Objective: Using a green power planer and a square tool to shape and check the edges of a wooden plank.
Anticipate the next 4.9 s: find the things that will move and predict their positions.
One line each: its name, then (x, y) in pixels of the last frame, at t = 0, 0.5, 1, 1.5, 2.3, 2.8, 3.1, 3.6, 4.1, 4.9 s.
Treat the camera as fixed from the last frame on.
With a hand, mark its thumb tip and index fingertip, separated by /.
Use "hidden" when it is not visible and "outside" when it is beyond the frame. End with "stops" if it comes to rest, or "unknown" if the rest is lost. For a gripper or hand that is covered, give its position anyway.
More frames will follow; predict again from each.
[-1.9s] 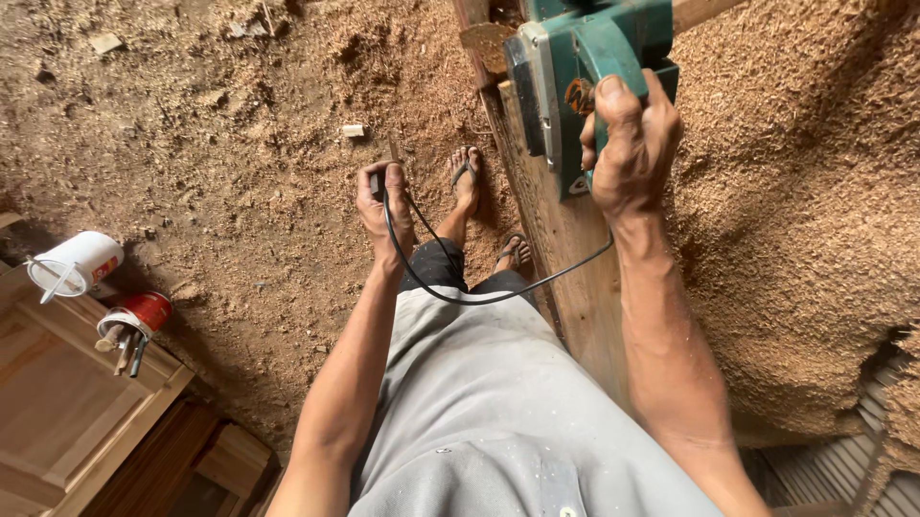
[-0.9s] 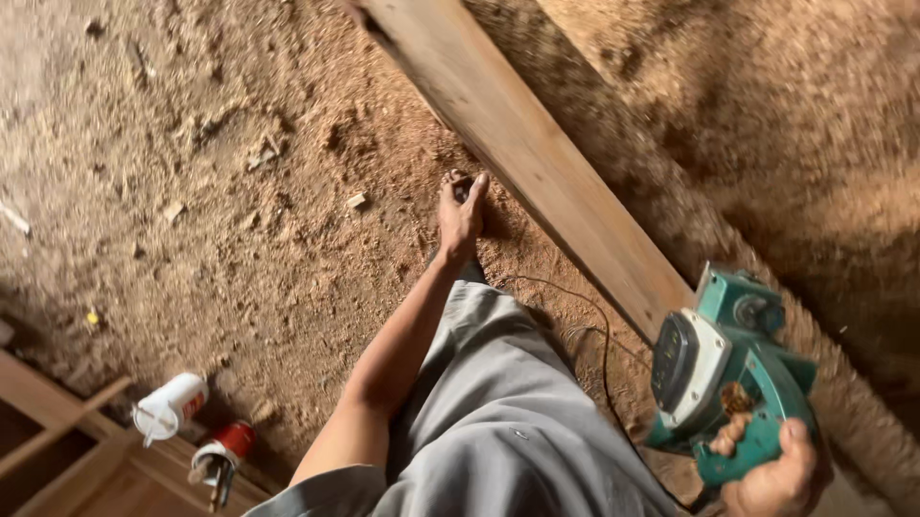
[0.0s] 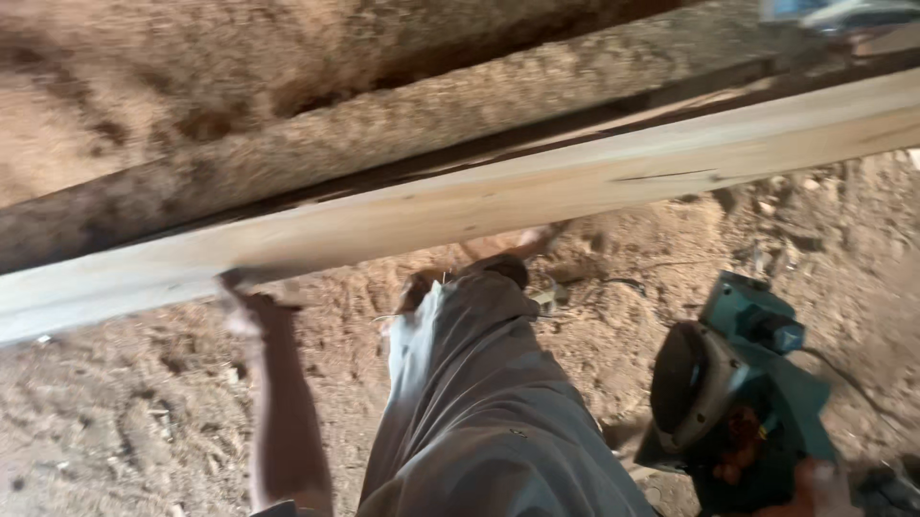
green power planer: (740, 395) (799, 492) outside outside outside (702, 513) outside stops
long wooden plank: (446, 208) (446, 208) (446, 208) (446, 208) (464, 339) (505, 341) (502, 322) (503, 338) (445, 355) (396, 370)
metal try square: (273, 304) (276, 396) (399, 477) outside outside outside outside outside outside hidden
left hand: (211, 289)/(226, 281) (228, 392)/(235, 393) (361, 472)/(348, 459) outside outside outside outside outside outside outside
right hand: (813, 443)/(762, 390) outside outside outside outside outside outside outside outside outside

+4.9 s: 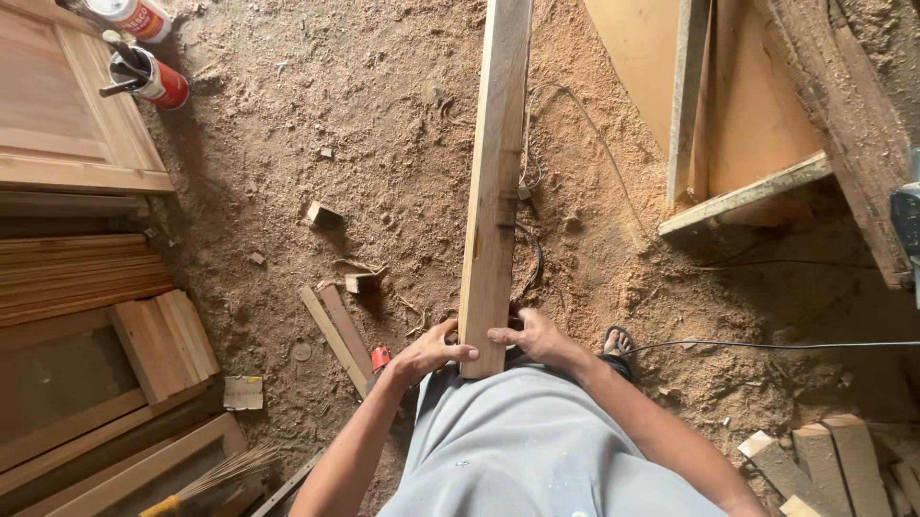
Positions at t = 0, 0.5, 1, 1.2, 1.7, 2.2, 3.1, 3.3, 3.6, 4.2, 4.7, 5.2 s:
long wooden plank: (496, 184) (486, 192) (474, 196) (471, 197) (472, 201) (472, 201) (471, 208) stops
left hand: (489, 367)/(481, 335) (475, 366)/(467, 334) (460, 363)/(455, 330) (460, 363)/(455, 329) (457, 362)/(452, 327) stops
right hand: (489, 342)/(520, 343) (478, 341)/(508, 345) (452, 339)/(481, 344) (447, 338)/(475, 344) (439, 338)/(470, 342) (439, 336)/(469, 342) (442, 336)/(475, 342) (440, 336)/(474, 342) (441, 338)/(475, 342) (430, 335)/(465, 340) stops

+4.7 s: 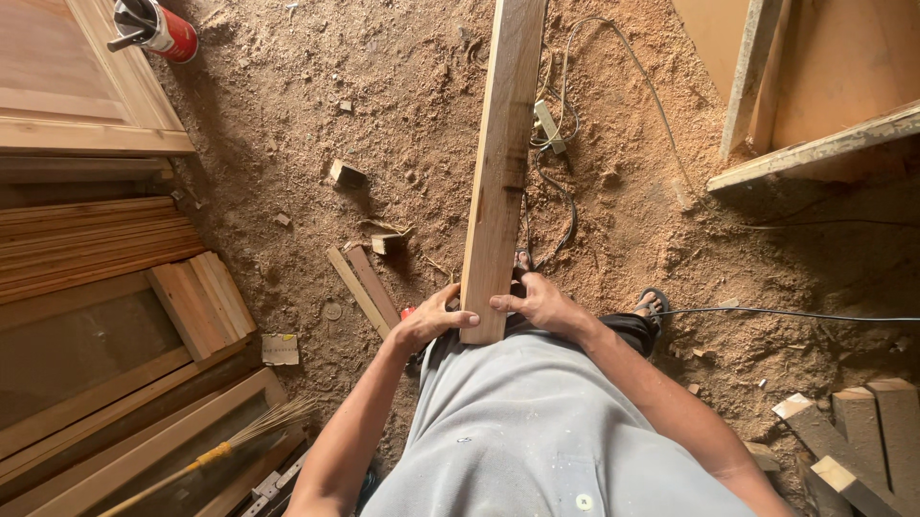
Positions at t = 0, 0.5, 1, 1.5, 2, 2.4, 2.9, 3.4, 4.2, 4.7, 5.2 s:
long wooden plank: (503, 172) (501, 171) (501, 170) (500, 172) (500, 172) (500, 173) (499, 174) (498, 176) (500, 177) (505, 184) (593, 209)
metal try square: hidden hidden hidden hidden hidden hidden hidden hidden hidden (453, 304) (535, 308)
left hand: (493, 332)/(484, 296) (492, 333)/(485, 295) (488, 332)/(482, 295) (488, 332)/(480, 295) (490, 334)/(483, 296) (490, 333)/(483, 295) (489, 333)/(482, 295) (487, 333)/(480, 297) (488, 333)/(480, 296) (486, 335)/(468, 301) (581, 340)/(555, 309)
right hand: (472, 308)/(505, 314) (470, 308)/(505, 312) (468, 308)/(503, 311) (467, 307)/(501, 312) (475, 307)/(507, 312) (476, 308)/(506, 313) (479, 308)/(508, 313) (485, 307)/(515, 314) (476, 308)/(509, 316) (485, 308)/(506, 306) (583, 317)/(588, 296)

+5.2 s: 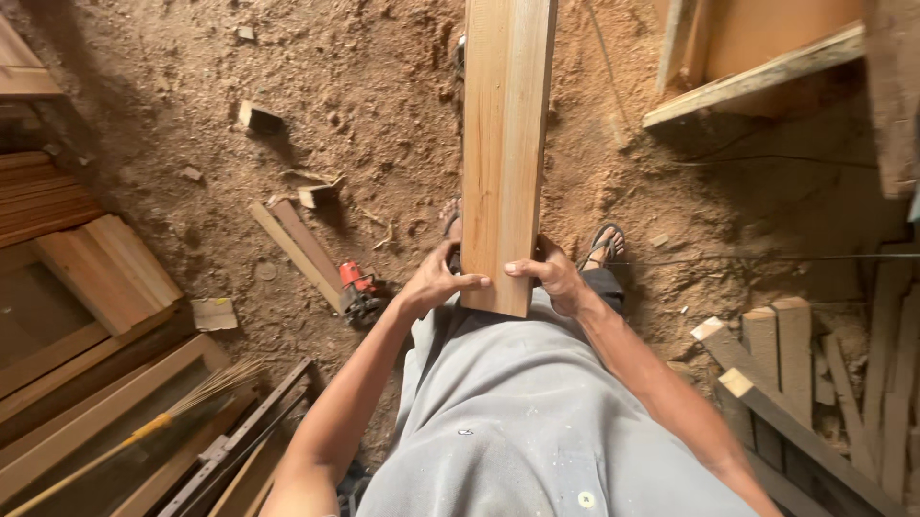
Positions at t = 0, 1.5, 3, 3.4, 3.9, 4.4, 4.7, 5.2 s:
long wooden plank: (505, 158) (801, 109) outside stops
metal try square: (454, 266) (750, 249) (802, 264) (802, 263) (753, 227) (702, 210) (874, 140) outside
left hand: (499, 297)/(476, 264) (819, 240)/(736, 222) (846, 223)/(823, 201) (846, 233)/(827, 200) (822, 277)/(820, 243) (775, 229)/(776, 213) outside outside
right hand: (499, 273)/(509, 250) outside outside outside outside outside outside outside

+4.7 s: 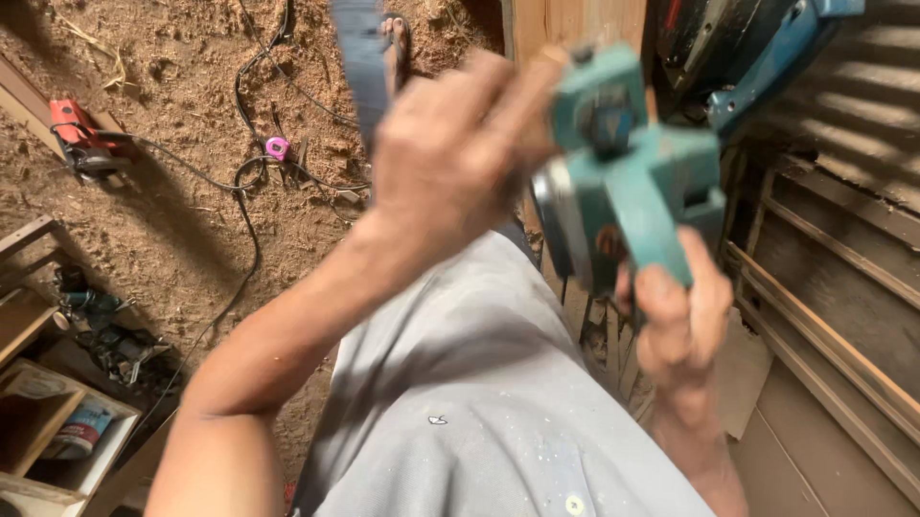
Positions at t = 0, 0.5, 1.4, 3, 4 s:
green power planer: (625, 180) (618, 280) (622, 232) (629, 60) outside
metal try square: (362, 72) (546, 125) (343, 98) (472, 161) (516, 240)
left hand: (558, 143)/(550, 72) (598, 253)/(588, 250) (504, 184)/(476, 113) (535, 240)/(542, 200) (576, 319)/(595, 292)
right hand: (650, 279)/(628, 267) (624, 378)/(615, 354) (643, 339)/(626, 329) (687, 54)/(670, 101) outside

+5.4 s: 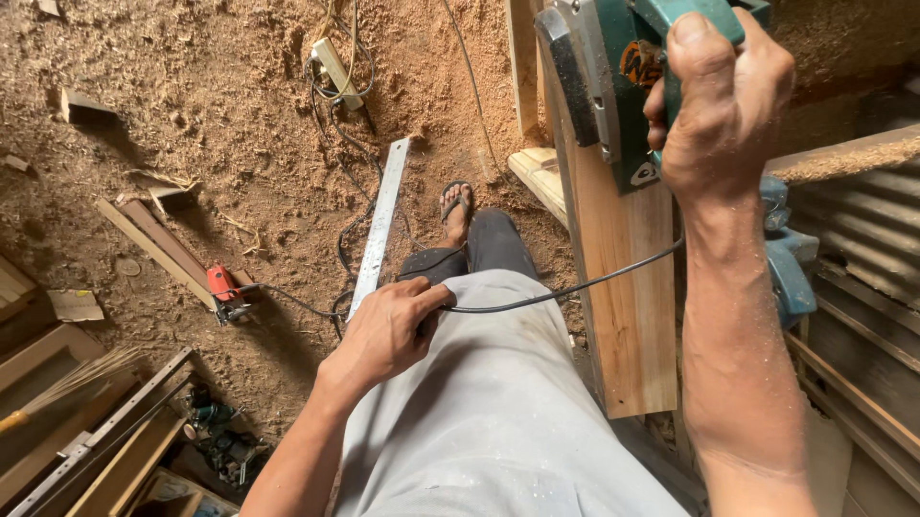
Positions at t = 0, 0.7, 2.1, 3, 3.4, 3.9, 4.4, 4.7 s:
green power planer: (640, 72) outside outside hidden hidden hidden hidden hidden
metal try square: (379, 230) (363, 127) outside outside outside outside outside outside
left hand: (428, 323)/(446, 316) (413, 238)/(427, 231) (361, 47)/(388, 27) outside outside outside outside outside
right hand: (694, 29)/(672, 74) outside outside unknown

